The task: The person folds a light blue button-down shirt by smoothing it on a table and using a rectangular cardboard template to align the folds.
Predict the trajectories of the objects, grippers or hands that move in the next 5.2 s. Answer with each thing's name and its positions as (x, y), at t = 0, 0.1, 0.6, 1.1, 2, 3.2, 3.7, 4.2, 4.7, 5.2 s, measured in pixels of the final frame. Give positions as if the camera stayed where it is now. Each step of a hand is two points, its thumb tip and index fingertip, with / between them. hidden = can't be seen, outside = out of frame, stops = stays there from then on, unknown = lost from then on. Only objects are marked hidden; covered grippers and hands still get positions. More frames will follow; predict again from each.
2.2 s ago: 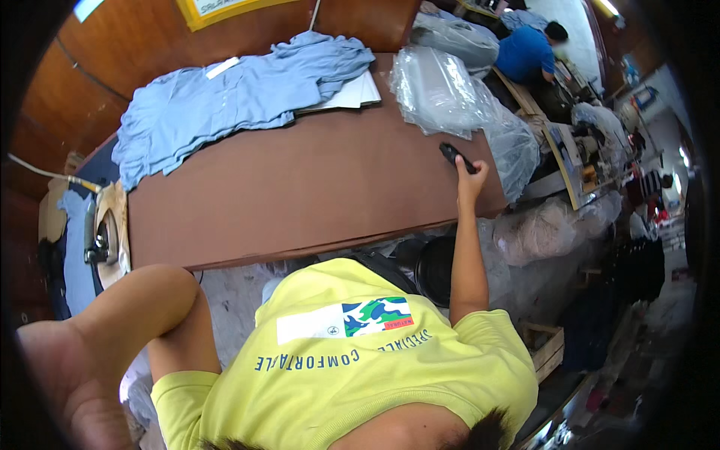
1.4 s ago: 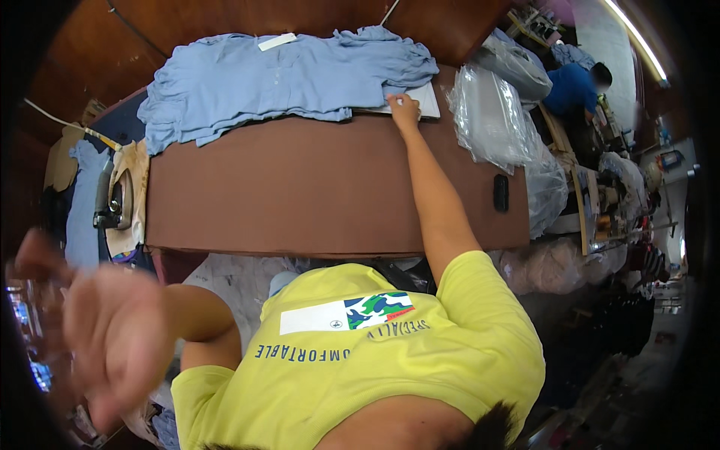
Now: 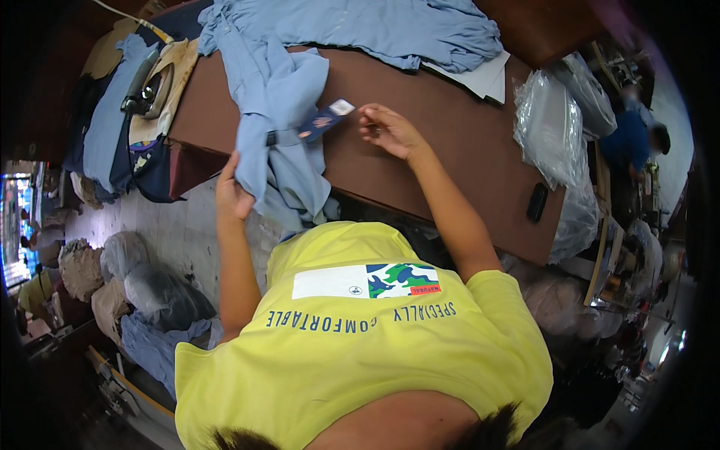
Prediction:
light blue button-down shirt with hang tag: (276, 112) (274, 116) (283, 124) (344, 100) (335, 107) (607, 29) (375, 102) (388, 94) (392, 97) (359, 129)
left hand: (233, 154)/(247, 149) (221, 162)/(233, 153) (206, 100)/(219, 88) (250, 116)/(229, 108) (232, 112)/(246, 103) unknown
right hand: (368, 112)/(361, 112) (373, 119)/(368, 120) (361, 117)/(361, 119) (482, 156)/(494, 159) (419, 105)/(438, 106) (609, 30)/(603, 25) (489, 172)/(488, 169) (534, 184)/(539, 177) (537, 203)/(542, 200) (513, 237)/(513, 233)

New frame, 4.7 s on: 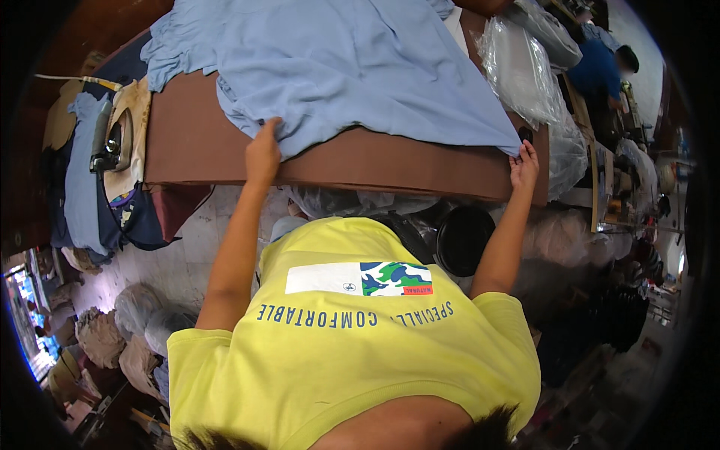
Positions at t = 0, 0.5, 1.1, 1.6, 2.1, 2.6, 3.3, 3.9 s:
light blue button-down shirt with hang tag: (354, 79) (332, 117) (334, 121) (330, 114) (339, 119) (351, 108) (351, 117) (349, 126)
left hand: (275, 135)/(275, 118) (184, 182)/(180, 169) (212, 192)/(221, 189) (240, 203)/(245, 198) (185, 135)/(180, 135) (250, 21)/(243, 24) (244, 26)/(239, 29) (243, 27)/(238, 30)
right hand: (524, 146)/(527, 142) (510, 185)/(508, 180) (476, 149)/(482, 146) (438, 80)/(433, 54) (469, 74)/(475, 68) (473, 62)/(475, 64) (444, 33)/(449, 38) (451, 38)/(455, 40)

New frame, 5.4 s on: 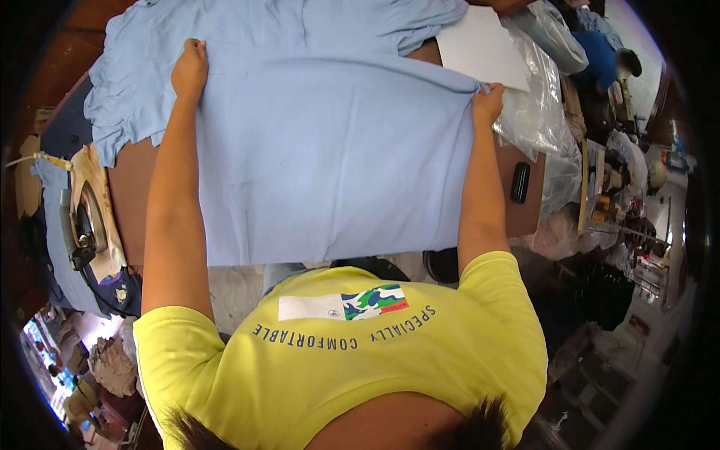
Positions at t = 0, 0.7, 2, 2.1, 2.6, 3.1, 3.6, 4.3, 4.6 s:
light blue button-down shirt with hang tag: (332, 157) (330, 166) (315, 168) (315, 167) (314, 167) (328, 181) (344, 178) (322, 195) (322, 195)
rectangular cardboard template: (481, 46) (481, 46) (481, 46) (481, 46) (481, 46) (481, 46) (481, 46) (484, 43) (463, 49)
left hand: (201, 45)/(194, 47) (198, 224)/(178, 218) (172, 138)/(166, 138) (170, 140)/(162, 143) (134, 178)/(122, 183) unknown
right hand: (482, 86)/(491, 84) (468, 194)/(485, 180) (481, 162)/(483, 162) (480, 162)/(484, 161) (481, 166)/(494, 158) (457, 137)/(468, 125) (477, 81)/(485, 63) (523, 74)/(521, 64) (520, 52)/(518, 26)

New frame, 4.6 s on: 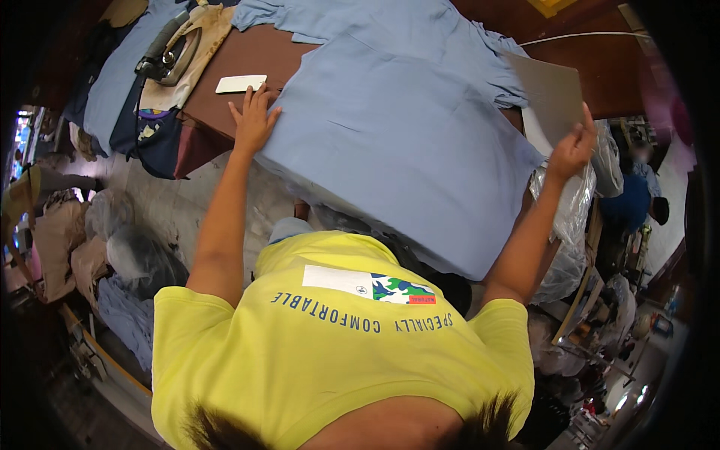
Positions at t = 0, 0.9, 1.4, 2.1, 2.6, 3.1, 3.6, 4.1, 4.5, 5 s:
light blue button-down shirt with hang tag: (399, 146) (399, 146) (399, 146) (417, 148) (411, 144) (398, 165) (391, 175) (393, 175) (384, 171) (393, 163)
rectangular cardboard template: (549, 99) (309, 123) (301, 120) (319, 117) stops
left hand: (278, 110)/(273, 94) (280, 81)/(279, 68) (335, 146)/(337, 125) (349, 143)/(345, 119) unknown
right hand: (578, 123)/(583, 105) (342, 96)/(346, 81) (344, 95)/(345, 80) (422, 48)/(436, 44) (433, 39)/(442, 46) (385, 207)/(372, 194) (510, 185)/(512, 174) (512, 229)/(514, 233) (519, 203)/(524, 209) (521, 181)/(531, 182)

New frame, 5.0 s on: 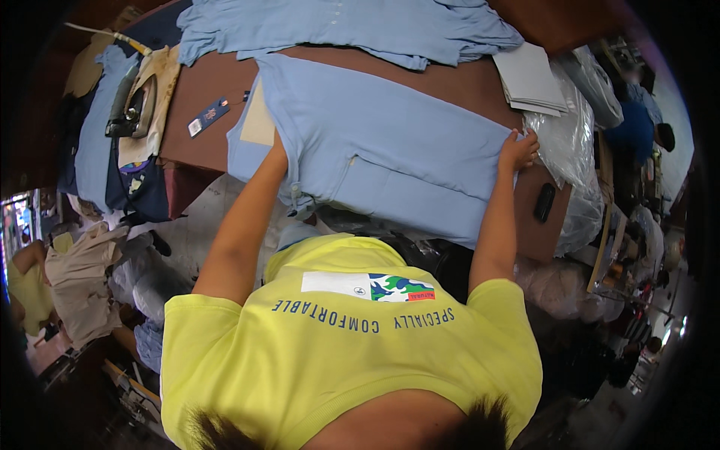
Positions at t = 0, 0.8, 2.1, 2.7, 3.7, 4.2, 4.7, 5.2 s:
light blue button-down shirt with hang tag: (377, 146) (362, 145) (369, 149) (365, 150) (360, 145) stops
left hand: (312, 119)/(302, 102) (258, 108)/(274, 92) (261, 86)/(274, 79) (298, 117)/(311, 114) (286, 128)/(317, 123) (288, 127)/(315, 124) (285, 126)/(315, 117) (286, 126)/(312, 119)
right hand: (512, 130)/(523, 129) (323, 232)/(331, 208) (434, 150)/(436, 135) (307, 242)/(291, 234) (331, 139)/(327, 117) (331, 140)/(326, 117) (331, 141)/(322, 122) (331, 143)/(321, 126)

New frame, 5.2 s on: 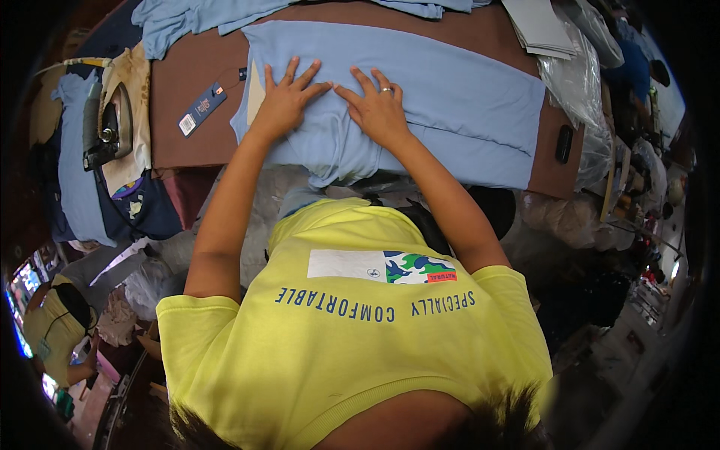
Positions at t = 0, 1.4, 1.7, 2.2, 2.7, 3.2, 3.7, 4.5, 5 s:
left hand: (296, 96)/(325, 83) (303, 68)/(302, 72) (329, 82)/(317, 79) (330, 83)/(318, 71) (335, 80)/(322, 68) (335, 81)/(323, 70) (336, 77)/(323, 67) (321, 82)/(306, 69) (327, 93)/(318, 66)
right hand: (352, 107)/(339, 90) (349, 80)/(352, 75) (351, 77)/(355, 75) (342, 84)/(343, 77) (350, 75)/(350, 72) (351, 72)/(347, 72) (347, 71)/(343, 72) (349, 75)/(351, 65) (352, 77)/(341, 74)

